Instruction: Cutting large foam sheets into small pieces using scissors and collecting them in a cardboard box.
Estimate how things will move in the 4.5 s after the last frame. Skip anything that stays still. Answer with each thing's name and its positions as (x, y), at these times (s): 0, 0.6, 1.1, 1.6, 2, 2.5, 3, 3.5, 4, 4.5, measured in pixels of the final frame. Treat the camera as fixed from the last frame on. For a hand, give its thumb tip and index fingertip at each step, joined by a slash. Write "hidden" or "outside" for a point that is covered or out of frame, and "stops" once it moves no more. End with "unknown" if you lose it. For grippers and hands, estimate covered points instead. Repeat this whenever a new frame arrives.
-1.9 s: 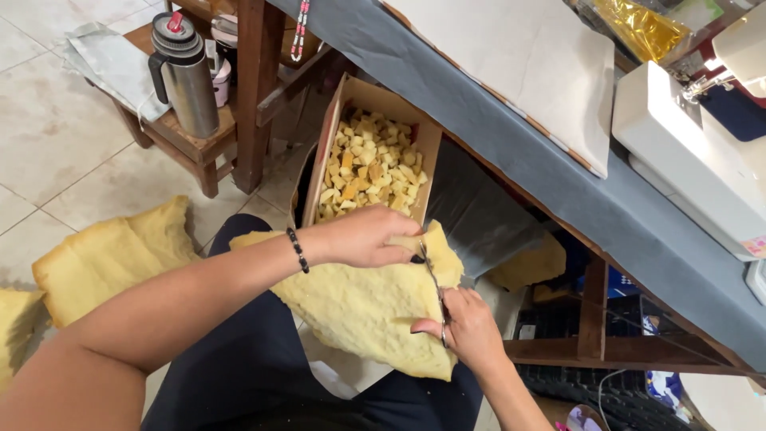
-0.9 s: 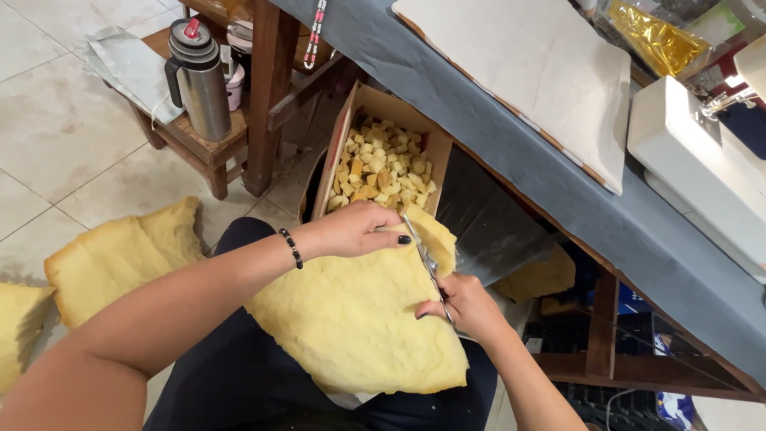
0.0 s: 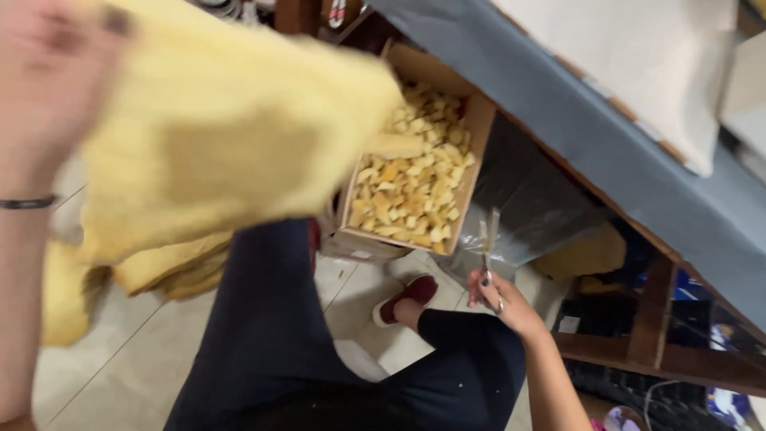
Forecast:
metal scissors: (488, 257) (473, 290) (449, 289) (431, 280) (421, 247) (422, 235) (429, 228) (412, 240) (419, 256) (456, 217)
large yellow foam sheet: (227, 126) (204, 230) stops
small yellow foam strip: (395, 146) (395, 146) (422, 136) (410, 184) (426, 201) (422, 197) (425, 207) (406, 210) (397, 205) (406, 212)
left hand: (121, 7)/(118, 19) (244, 185)/(227, 167) (412, 151)/(420, 119) (412, 191)/(411, 179) (420, 208)/(418, 200) (420, 200)/(416, 181) (420, 211)/(422, 179) (423, 202)/(432, 193) (410, 181)/(417, 183) (418, 202)/(429, 184)
right hand: (480, 279)/(470, 286) (462, 299)/(447, 305) (427, 311)/(429, 310) (407, 296)/(411, 291) (395, 261)/(413, 255) (395, 262)/(413, 269) (408, 253)/(422, 255) (396, 257)/(402, 268) (413, 294)/(402, 291) (422, 224)/(426, 223)

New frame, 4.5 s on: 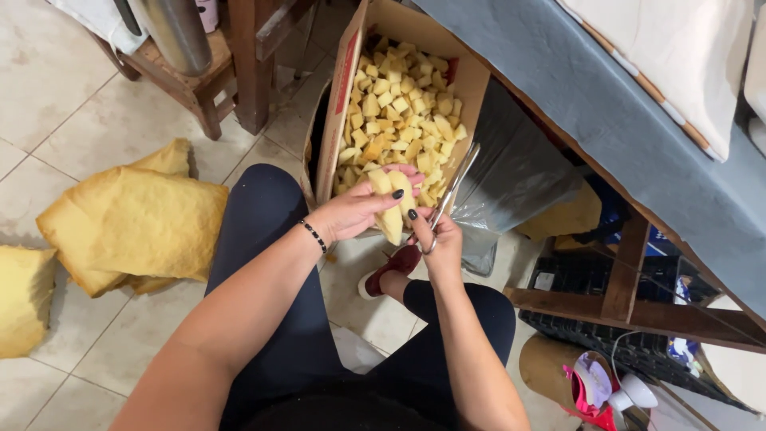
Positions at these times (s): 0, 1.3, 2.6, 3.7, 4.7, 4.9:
metal scissors: (444, 204) (405, 210) (401, 197) (394, 209) (393, 202) (397, 208)
small yellow foam strip: (391, 204) (372, 170) (370, 169) (364, 178) (359, 186) (355, 187)
left hand: (406, 196)/(416, 172) (373, 181)/(377, 159) (369, 176)/(376, 155) (374, 187)/(388, 170) (382, 179)/(382, 160) (379, 179)/(375, 161)
right hand: (409, 212)/(412, 211) (388, 236)/(391, 241) (389, 224)/(394, 232) (380, 236)/(389, 237) stops

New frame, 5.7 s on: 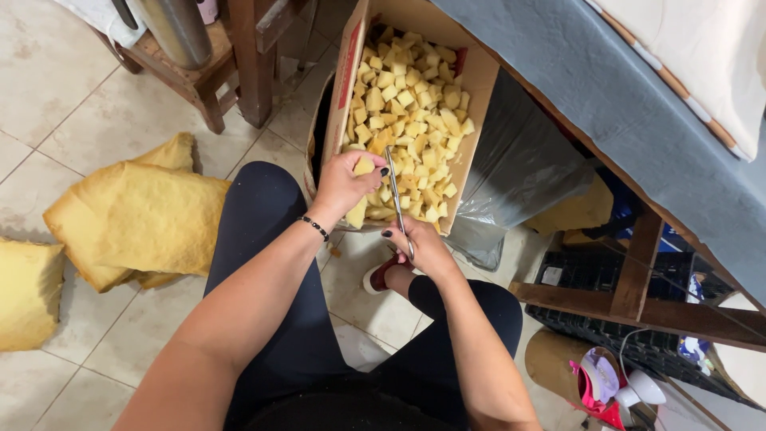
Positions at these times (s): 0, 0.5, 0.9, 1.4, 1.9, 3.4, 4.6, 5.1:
metal scissors: (396, 201) (428, 192) (416, 191) (418, 226) (407, 221) (399, 219) (451, 204) (470, 194)
small yellow foam strip: (361, 182) (363, 177) (386, 182) (400, 165) (404, 168) (405, 190) (410, 204) (412, 190)
left hand: (385, 172)/(386, 161) (384, 166)/(379, 134) (399, 167)/(396, 154) (395, 177)/(394, 160) (398, 181)/(396, 168) (406, 180)/(411, 155) (402, 224)/(426, 160) (402, 188)/(409, 173)
right hand: (386, 230)/(391, 239) (427, 204)/(402, 224) (390, 216)/(397, 211) (394, 251)/(401, 237) (383, 246)/(402, 249) (378, 241)/(389, 247) (409, 225)/(424, 203) (433, 190)/(433, 195)

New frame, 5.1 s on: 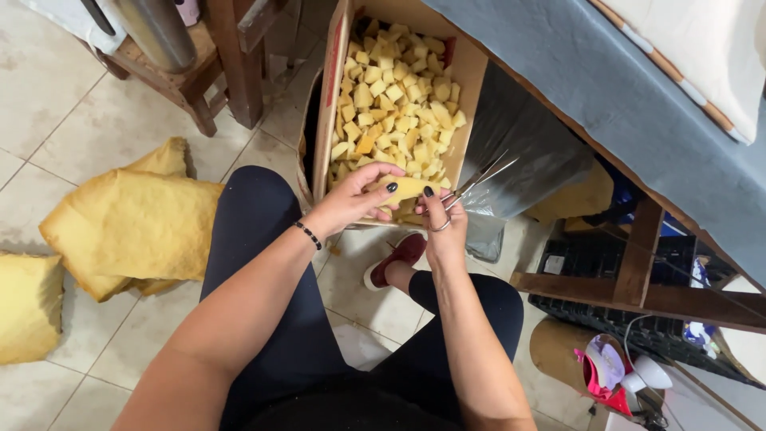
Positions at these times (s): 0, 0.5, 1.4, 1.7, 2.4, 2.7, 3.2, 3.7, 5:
metal scissors: (464, 189) (407, 215) (406, 193) (406, 184) (400, 191) (399, 185) (402, 188) (396, 188) (386, 180)
small yellow foam strip: (405, 188) (387, 167) (373, 148) (379, 158) (370, 154) (372, 157) (363, 147) (367, 157) (360, 153)
left hand: (394, 186)/(401, 171) (378, 177)/(380, 153) (371, 158)/(372, 132) (381, 170)/(386, 147) (372, 161)/(371, 137) (372, 163)/(371, 142) (363, 154)/(358, 132) (373, 164)/(373, 144) (368, 157)/(351, 131)
right hand: (427, 187)/(427, 191) (390, 240)/(391, 238) (394, 220)/(399, 225) (393, 210)/(400, 219) (389, 220)/(393, 220) (389, 214)/(397, 221) (395, 217)/(395, 225) (385, 216)/(392, 223) (379, 212)/(386, 219)

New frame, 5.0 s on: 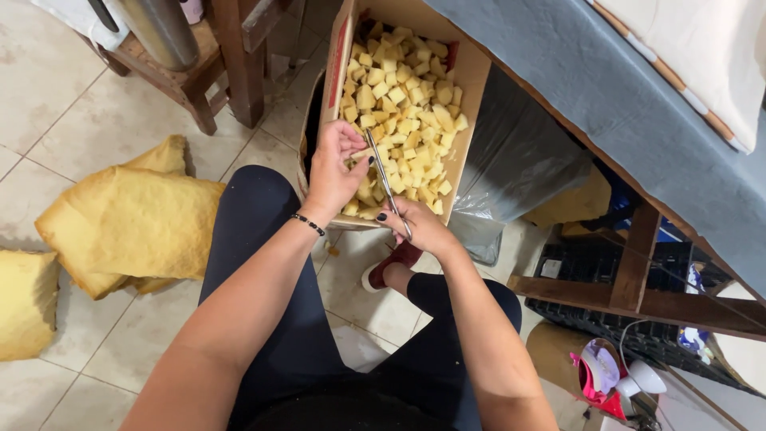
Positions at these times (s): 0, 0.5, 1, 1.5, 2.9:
metal scissors: (385, 182) (392, 168) (470, 185) (450, 243) (485, 289)
left hand: (368, 159)/(352, 132) (367, 153)/(368, 142) (401, 195)/(412, 170) (389, 184)/(407, 154) (349, 310)/(362, 292)
right hand: (378, 213)/(384, 221) (385, 196)/(393, 210) (458, 202)/(442, 214) (435, 264)/(427, 275) (466, 303)/(458, 307)

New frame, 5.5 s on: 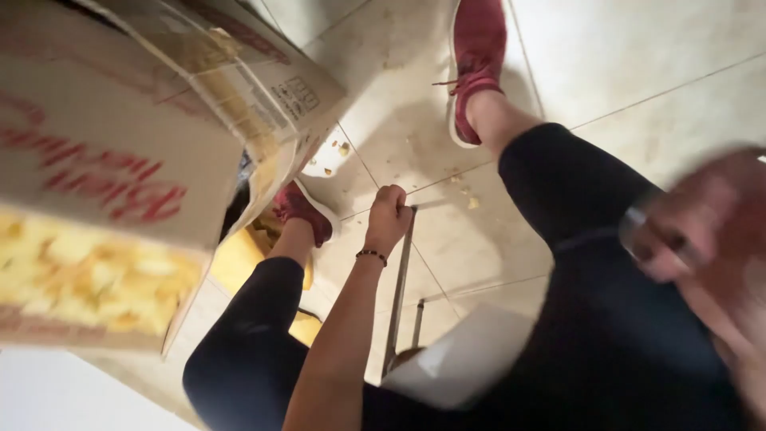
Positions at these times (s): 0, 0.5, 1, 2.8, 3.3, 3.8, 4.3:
metal scissors: (640, 233) (659, 148) (493, 111) hidden hidden outside (293, 391)
large yellow foam sheet: (208, 355) (208, 355) (208, 355) (263, 271) outside outside outside
left hand: (401, 211)/(399, 209) outside outside (277, 273)/(296, 270) outside outside outside
right hand: outside/(677, 237) (604, 174)/(577, 187) (469, 143)/(468, 154) unknown

